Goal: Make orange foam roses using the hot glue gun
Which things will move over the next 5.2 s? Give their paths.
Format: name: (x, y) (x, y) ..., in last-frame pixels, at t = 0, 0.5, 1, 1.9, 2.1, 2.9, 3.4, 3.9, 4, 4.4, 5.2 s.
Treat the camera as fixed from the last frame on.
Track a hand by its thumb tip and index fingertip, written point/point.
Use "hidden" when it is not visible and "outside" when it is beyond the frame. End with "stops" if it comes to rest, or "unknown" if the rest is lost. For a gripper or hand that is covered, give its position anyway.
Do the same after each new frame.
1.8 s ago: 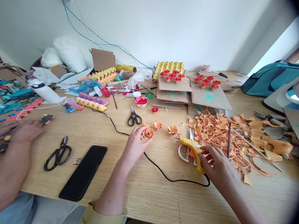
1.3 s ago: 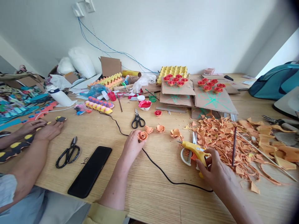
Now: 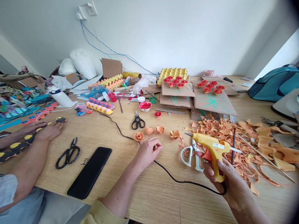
yellow hot glue gun: (212, 147) (215, 150) (214, 150) (203, 142) (201, 143) (198, 148) (197, 149) (194, 148) (193, 149) (189, 151) (179, 157)
orange foam petal piece: (174, 134) (177, 133) (179, 131) (179, 149) (180, 149) (181, 148) (181, 151) (181, 154) (180, 154) (177, 157) (173, 164)
left hand: (160, 147)/(161, 150) (180, 135)/(176, 134) (175, 134)/(175, 136) (178, 155)/(177, 148) (180, 156)/(178, 147) (182, 151)/(180, 148) (182, 153)/(176, 151) (182, 158)/(179, 153) (180, 157)/(177, 153) (177, 158)/(176, 156) (172, 165)/(173, 164)
right hand: (215, 158)/(203, 157) (216, 159)/(204, 156) (214, 161)/(202, 156) (190, 149)/(191, 147) (189, 151)/(190, 148) (185, 154)/(185, 151) (185, 155)/(185, 153) (182, 155)/(183, 155) (182, 155)/(183, 157) (179, 158)/(179, 156) (178, 164)/(180, 167)

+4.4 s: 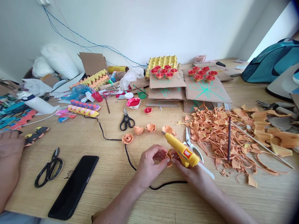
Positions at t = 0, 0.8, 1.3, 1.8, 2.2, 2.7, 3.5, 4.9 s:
yellow hot glue gun: (182, 150) (172, 157) (177, 159) (176, 159) (177, 159) (185, 154) (177, 158) (197, 163)
orange foam petal piece: (169, 159) (166, 167) (168, 166) (168, 167) (168, 167) (167, 163) (167, 165) (160, 155)
left hand: (169, 159)/(168, 158) (166, 167)/(166, 166) (167, 168)/(169, 165) (166, 167)/(168, 166) (170, 171)/(169, 167) (169, 171)/(170, 167) (170, 170)/(169, 167) (159, 160)/(160, 156)
right hand: (171, 160)/(172, 157) (171, 165)/(173, 169) (173, 165)/(173, 167) (173, 165)/(175, 169) (172, 165)/(176, 170) (177, 160)/(178, 160) (172, 165)/(174, 166) (186, 170)/(186, 173)

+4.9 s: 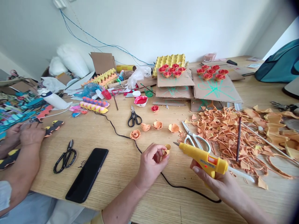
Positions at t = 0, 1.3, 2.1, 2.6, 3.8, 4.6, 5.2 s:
yellow hot glue gun: (204, 160) (198, 164) (197, 167) (199, 167) (209, 157) (209, 153) (216, 145)
right hand: (192, 166)/(192, 170) (190, 172)/(188, 174) (189, 173)/(190, 176) (192, 176)/(191, 171) (205, 162)/(200, 171) (207, 157)/(198, 159) (205, 148)/(201, 147)

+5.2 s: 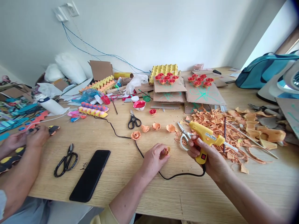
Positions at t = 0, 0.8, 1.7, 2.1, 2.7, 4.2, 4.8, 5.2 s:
yellow hot glue gun: (205, 137) (187, 145) stops
orange foam petal piece: (166, 151) (173, 152) stops
left hand: (167, 155)/(168, 154) (172, 156)/(173, 155) (172, 157)/(174, 153) (173, 157)/(174, 154) stops
right hand: (196, 140)/(194, 141) (175, 153)/(179, 153) stops

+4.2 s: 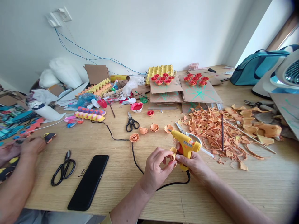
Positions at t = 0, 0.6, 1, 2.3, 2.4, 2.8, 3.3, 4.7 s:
left hand: (173, 159)/(175, 156) (172, 158)/(173, 156) (171, 158)/(173, 157) (171, 159)/(171, 151) (171, 159)/(169, 149) (172, 159)/(168, 146) (170, 159)/(157, 138) (152, 142)/(152, 143)

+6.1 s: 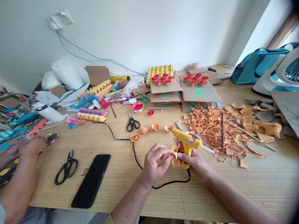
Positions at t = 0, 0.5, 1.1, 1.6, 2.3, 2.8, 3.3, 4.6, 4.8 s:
yellow hot glue gun: (187, 142) (188, 142) (187, 142) (187, 142) (186, 142) (185, 143) (187, 142) (198, 162) (198, 163)
orange foam petal piece: (175, 156) (175, 157) (176, 157) (175, 157) (174, 154) (175, 155) (168, 150) (170, 148) (171, 149)
left hand: (170, 156)/(175, 154) (169, 158)/(177, 154) (169, 158)/(176, 152) (170, 158)/(176, 152) (169, 155)/(174, 151) (165, 152)/(166, 151) (166, 152)/(169, 149) stops
right hand: (178, 154)/(177, 149) (177, 155)/(177, 151) (178, 153)/(177, 148) (177, 153)/(177, 149) (177, 154)/(176, 150) (177, 154)/(177, 151) (180, 148)/(178, 150) (191, 173)/(192, 175) (191, 171)/(190, 174)

